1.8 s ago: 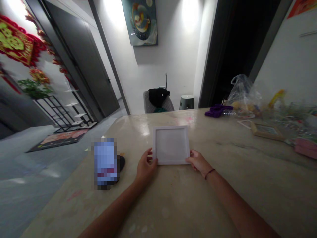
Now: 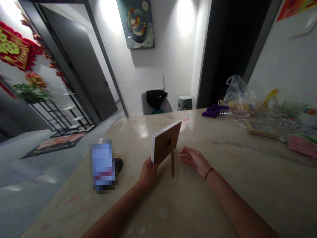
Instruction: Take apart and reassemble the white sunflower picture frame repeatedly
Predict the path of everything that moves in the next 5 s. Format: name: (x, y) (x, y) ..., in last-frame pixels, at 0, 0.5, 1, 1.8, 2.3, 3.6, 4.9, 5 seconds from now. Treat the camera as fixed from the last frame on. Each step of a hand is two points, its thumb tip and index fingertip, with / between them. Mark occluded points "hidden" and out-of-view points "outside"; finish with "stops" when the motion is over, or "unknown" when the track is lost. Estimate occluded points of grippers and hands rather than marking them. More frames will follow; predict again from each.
white picture frame: (165, 140) (162, 154) (172, 151) (173, 163) (173, 164) (178, 163) (187, 157) (186, 157)
brown backing board with stand: (167, 143) (162, 151) (172, 150) (172, 162) (173, 162) (174, 161) (148, 148) (147, 148)
right hand: (184, 147)/(184, 151) (176, 155)/(183, 149) (188, 148)/(189, 143) (174, 160)/(179, 150) (176, 159)/(179, 154) (191, 152)/(189, 150) (203, 150)/(201, 152) (203, 150)/(200, 152)

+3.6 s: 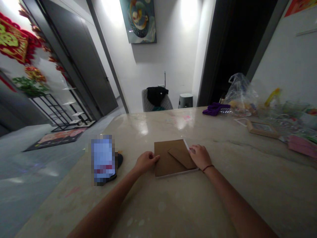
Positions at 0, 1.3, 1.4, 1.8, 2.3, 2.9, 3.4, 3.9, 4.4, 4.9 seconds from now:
white picture frame: (177, 159) (186, 154) (185, 154) (182, 157) (173, 156) stops
brown backing board with stand: (173, 157) (148, 144) (147, 144) (144, 143) (139, 140) stops
sunflower print: hidden (185, 153) (184, 153) (181, 156) (172, 155) (172, 153) (172, 153) (170, 153) (168, 150) (169, 146)
left hand: (159, 155)/(153, 161) (146, 147)/(143, 142) (153, 152)/(154, 149) (145, 153)/(149, 148) (159, 155)/(158, 149) (159, 156)/(159, 150) (159, 156)/(160, 150) (164, 157)/(166, 155) (176, 167)/(174, 163) (171, 156)/(166, 164)
right hand: (190, 149)/(188, 148) (202, 147)/(200, 149) (202, 148)/(200, 149) (197, 151)/(195, 151) (188, 150)/(186, 147) (187, 148)/(184, 146) (188, 148)/(184, 146) (183, 148)/(181, 147) stops

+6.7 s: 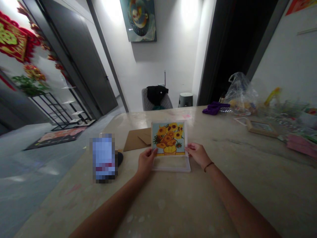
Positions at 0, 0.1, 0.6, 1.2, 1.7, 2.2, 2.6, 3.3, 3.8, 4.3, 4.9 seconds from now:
brown backing board with stand: (139, 139) (139, 139) (139, 139) (139, 139) (139, 139) (139, 139) (139, 139) (139, 139) (145, 137) (160, 152) (167, 155)
sunflower print: (169, 138) (169, 138) (171, 140) (171, 135) (168, 140) (170, 152) stops
left hand: (158, 149)/(159, 152) (159, 149)/(159, 152) (161, 151)/(164, 153) (164, 152)/(164, 155) (154, 148)/(155, 150) (155, 154)/(154, 151) (150, 150)/(147, 142) (150, 150)/(151, 144) (143, 142)/(143, 133) (164, 157)/(170, 147) (154, 153)/(153, 147)
right hand: (185, 147)/(185, 146) (185, 147)/(185, 144) (180, 151)/(174, 147) (178, 148)/(177, 144) (186, 143)/(186, 141) (184, 153)/(183, 148) (182, 155)/(181, 148) (181, 155)/(180, 148) (182, 155)/(181, 147) (175, 151)/(175, 146) unknown

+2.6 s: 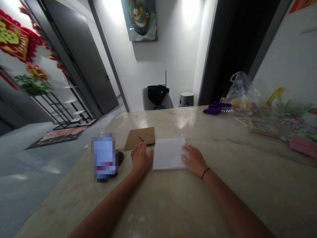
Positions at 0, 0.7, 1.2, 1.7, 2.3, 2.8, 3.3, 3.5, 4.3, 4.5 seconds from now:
brown backing board with stand: (140, 138) (140, 138) (145, 137) (160, 152) (168, 154) (172, 156) (171, 155) stops
left hand: (151, 150)/(147, 141) (150, 150)/(152, 144) (143, 142)/(144, 133) (164, 157)/(170, 147) (155, 153)/(154, 146) (153, 151)/(155, 147) (156, 152)/(155, 146) (157, 152)/(155, 146) (164, 158)/(155, 146) (164, 159)/(157, 147)
right hand: (183, 155)/(181, 147) (182, 155)/(181, 147) (182, 154)/(182, 147) (176, 151)/(176, 145) unknown

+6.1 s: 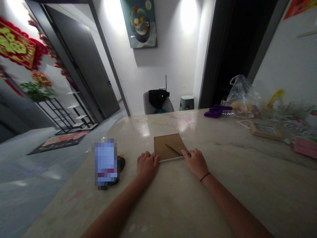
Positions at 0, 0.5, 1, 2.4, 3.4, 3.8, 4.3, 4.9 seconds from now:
white picture frame: (170, 148) (181, 144) (173, 149) (170, 146) (171, 138) (169, 138) (165, 136) (163, 149)
brown backing board with stand: (169, 147) (179, 143) hidden hidden hidden hidden (165, 143) (163, 146)
sunflower print: hidden hidden (173, 147) (170, 145) (171, 137) (169, 137) hidden hidden
left hand: (157, 156)/(154, 157) (169, 161)/(162, 154) (161, 152)/(158, 146) (147, 146)/(152, 162) (160, 155)/(155, 142) (154, 155)/(159, 149) (152, 154)/(154, 151) (161, 156)/(158, 152)
right hand: (185, 149)/(187, 154) (182, 153)/(183, 151) (175, 165)/(173, 152) (197, 142)/(193, 154) (184, 155)/(186, 149) (185, 150)/(184, 146) (187, 150)/(187, 149) (176, 157)/(182, 146)

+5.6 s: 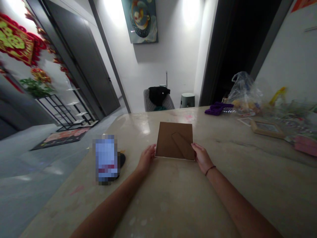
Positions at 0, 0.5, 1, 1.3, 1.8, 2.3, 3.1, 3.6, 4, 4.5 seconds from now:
white picture frame: (175, 141) (182, 150) (178, 146) (177, 147) (176, 149) (174, 149) (178, 153) (181, 154) stops
brown backing board with stand: (175, 141) (181, 149) (178, 146) (176, 146) (175, 148) (174, 147) (173, 152) (173, 151) (173, 150) (175, 153)
left hand: (156, 147)/(160, 146) (165, 156)/(166, 155) (166, 158)/(168, 155) (164, 157)/(167, 156) (162, 152)/(165, 153) (162, 152)/(162, 151) (162, 151)/(158, 153) (161, 151)/(157, 151) (160, 151)/(157, 151) (161, 151)/(159, 152)
right hand: (190, 144)/(188, 143) (185, 145)/(199, 135) (184, 151)/(187, 143) (183, 151)/(185, 144) (182, 152)/(183, 144) (182, 152)/(183, 144) (186, 146)/(187, 142) (195, 148)/(190, 143) (194, 148)/(189, 142) (191, 148)/(187, 143)

